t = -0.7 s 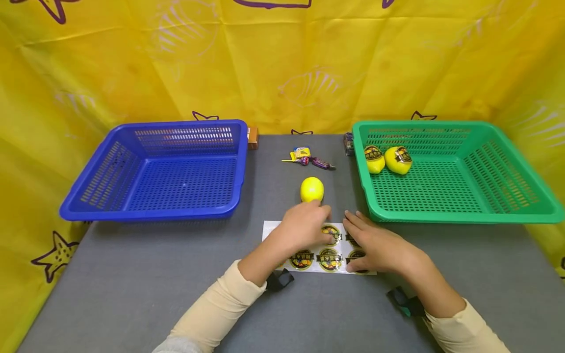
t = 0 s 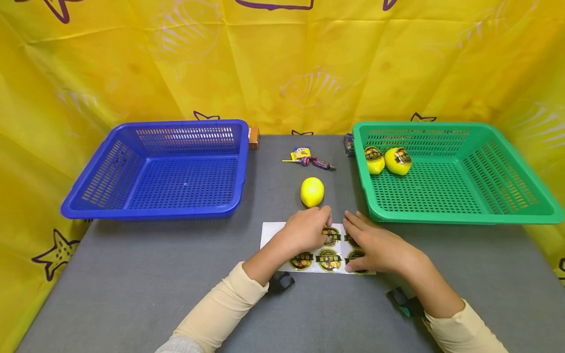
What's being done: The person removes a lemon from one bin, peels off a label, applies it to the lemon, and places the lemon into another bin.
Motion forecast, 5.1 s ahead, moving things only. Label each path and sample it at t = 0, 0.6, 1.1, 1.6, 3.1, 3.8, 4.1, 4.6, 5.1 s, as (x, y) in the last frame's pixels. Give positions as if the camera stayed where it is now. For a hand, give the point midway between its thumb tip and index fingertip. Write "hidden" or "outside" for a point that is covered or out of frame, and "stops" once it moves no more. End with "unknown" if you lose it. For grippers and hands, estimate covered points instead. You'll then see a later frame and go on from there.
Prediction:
yellow lemon: (312, 191) (312, 191) (311, 192) (311, 193) (311, 193) (314, 192) (316, 190) (319, 193) (331, 180)
round black and gold sticker label: (330, 236) (317, 193) (311, 186) (311, 187) (311, 188) (313, 187) (317, 188) hidden hidden
left hand: (326, 235) (313, 187) (302, 177) (303, 177) (300, 186) (300, 192) stops

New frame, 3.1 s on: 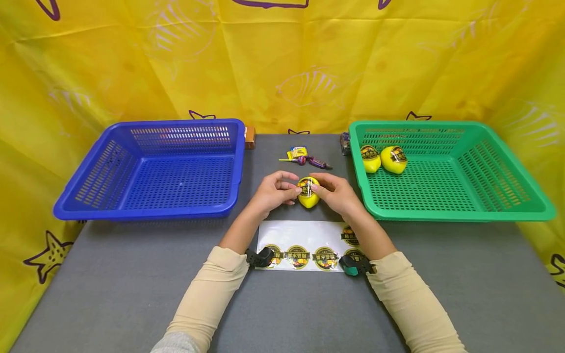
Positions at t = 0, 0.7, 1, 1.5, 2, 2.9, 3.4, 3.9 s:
yellow lemon: (308, 192) (310, 191) (313, 189) (316, 192) (327, 179) (419, 159) stops
round black and gold sticker label: (307, 187) (309, 186) (313, 187) hidden hidden hidden hidden (414, 153)
right hand: (308, 180) (312, 178) (304, 180) (307, 188) (315, 174) (414, 152) (414, 152) (408, 155)

